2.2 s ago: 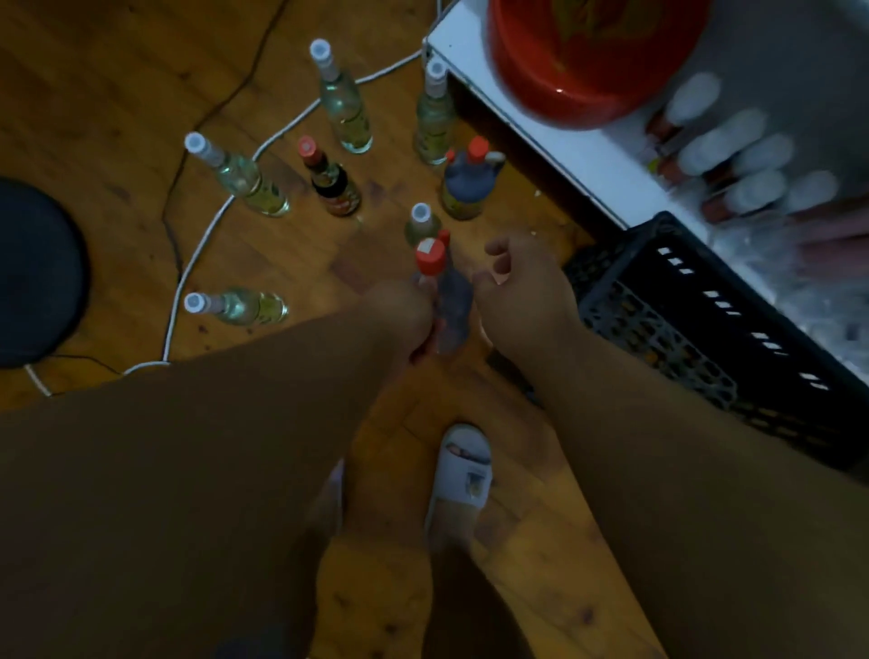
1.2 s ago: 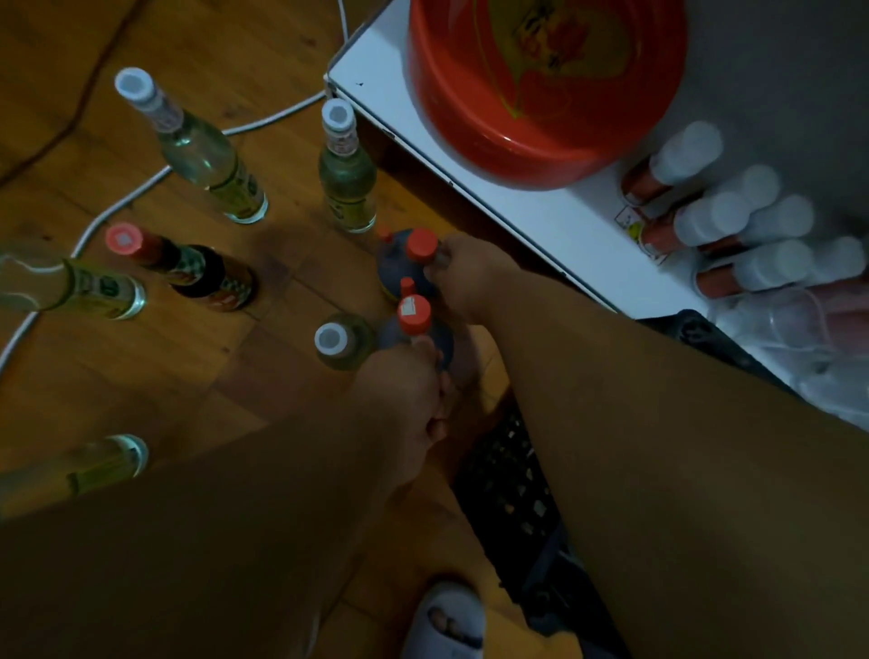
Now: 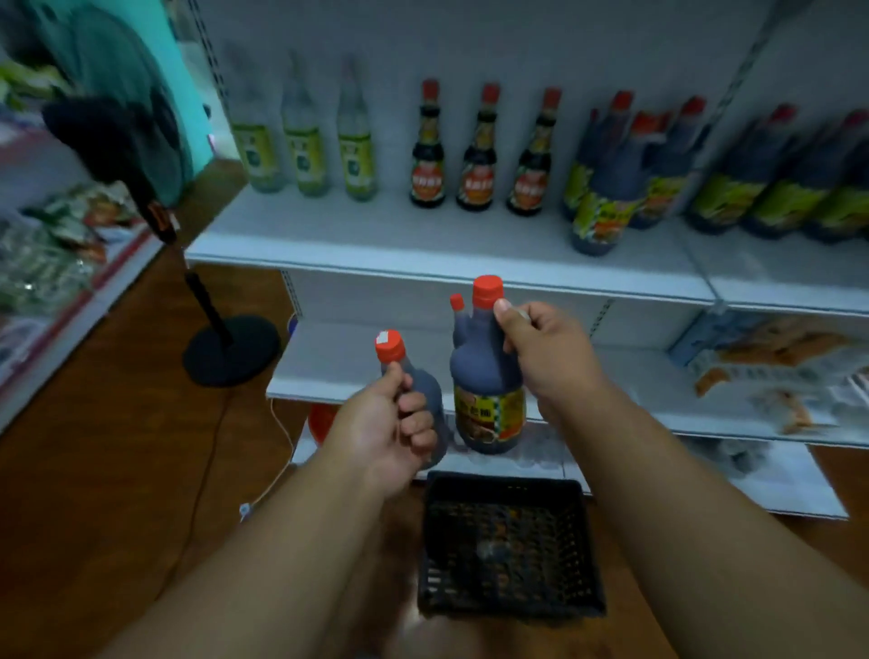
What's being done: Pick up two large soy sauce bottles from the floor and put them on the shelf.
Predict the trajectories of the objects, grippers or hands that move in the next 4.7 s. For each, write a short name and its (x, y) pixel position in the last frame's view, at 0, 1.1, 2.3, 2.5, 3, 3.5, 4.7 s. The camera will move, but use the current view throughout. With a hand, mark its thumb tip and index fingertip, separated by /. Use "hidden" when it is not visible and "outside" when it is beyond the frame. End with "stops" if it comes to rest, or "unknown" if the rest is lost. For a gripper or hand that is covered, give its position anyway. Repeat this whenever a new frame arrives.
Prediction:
large soy sauce jug with red cap: (418, 397) outside (852, 211) (842, 211) (783, 218) (777, 206) (767, 205)
large soy sauce jug with red cap: (487, 374) outside outside outside outside outside outside
left hand: (398, 363)/(409, 382) outside (865, 169)/outside (863, 172)/(860, 196) (826, 235)/(769, 193) (813, 228)/(767, 194) (748, 239)/(738, 211)
right hand: (499, 298)/(507, 339) outside outside outside (860, 223)/outside (863, 237)/outside (804, 218)/(797, 199)

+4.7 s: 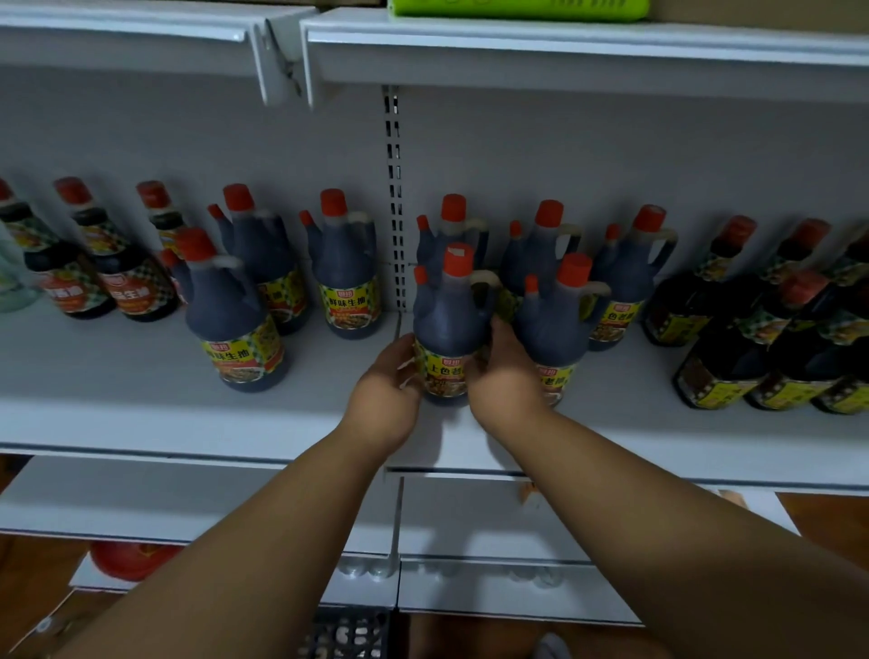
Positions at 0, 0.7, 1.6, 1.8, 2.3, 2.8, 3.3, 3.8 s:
left hand: (415, 378)/(413, 335) (522, 416)/(511, 369) (528, 417)/(519, 352) (525, 419)/(513, 352) (538, 425)/(530, 380) outside unknown
right hand: (472, 354)/(473, 323) (570, 362)/(584, 370) (560, 329)/(572, 329) (561, 329)/(572, 332) (575, 387)/(582, 373) outside/(396, 596) unknown

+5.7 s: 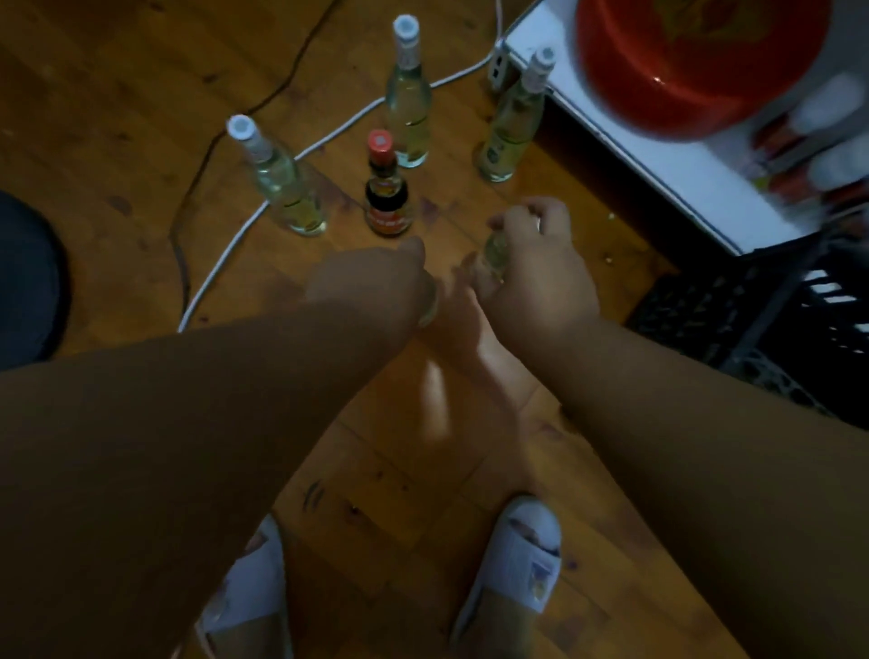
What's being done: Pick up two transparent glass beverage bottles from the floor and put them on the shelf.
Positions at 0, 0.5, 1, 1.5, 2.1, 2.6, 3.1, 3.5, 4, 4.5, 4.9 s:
right hand: (480, 263)/(495, 218) (509, 247)/(503, 232) unknown

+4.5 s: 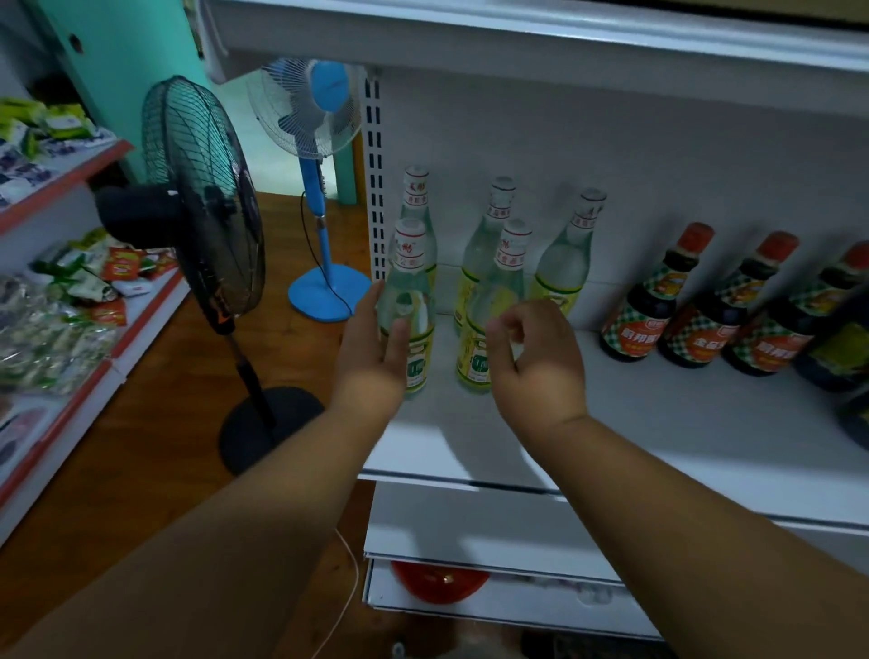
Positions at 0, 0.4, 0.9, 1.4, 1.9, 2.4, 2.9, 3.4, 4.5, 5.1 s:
left hand: (412, 308)/(403, 279) (395, 364)/(394, 338) (408, 357)/(410, 316) (423, 394)/(421, 358) (463, 392)/(462, 338) (466, 395)/(463, 334) (468, 410)/(469, 368) (430, 626)/(430, 572) outside outside
right hand: (495, 322)/(502, 331) (394, 297)/(416, 279) (392, 280)/(429, 266) (450, 339)/(459, 348) (488, 303)/(498, 277) (496, 307)/(494, 276) (513, 343)/(521, 315) (471, 556)/(469, 494) outside outside

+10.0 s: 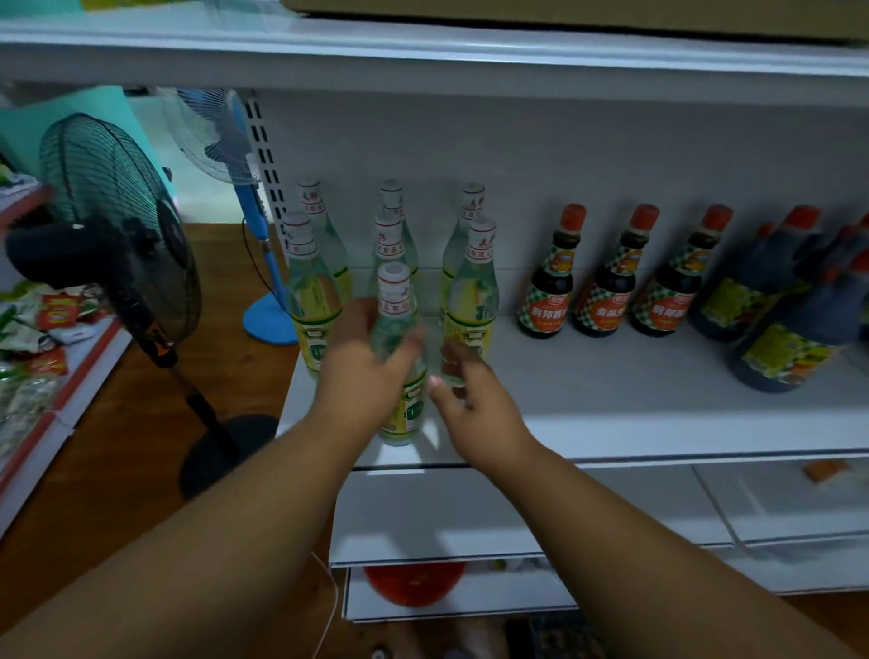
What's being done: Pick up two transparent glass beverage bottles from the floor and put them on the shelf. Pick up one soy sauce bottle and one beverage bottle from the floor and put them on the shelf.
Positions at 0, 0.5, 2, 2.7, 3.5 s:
clear glass bottle with yellow label: (398, 356) (356, 364) (305, 361) (305, 361) hidden
left hand: (418, 327)/(397, 307) (330, 389)/(327, 364) (274, 449)/(266, 399) outside/(281, 658) outside
right hand: (427, 377)/(440, 341) (354, 395)/(381, 364) (328, 409)/(355, 368) outside/(325, 610) outside

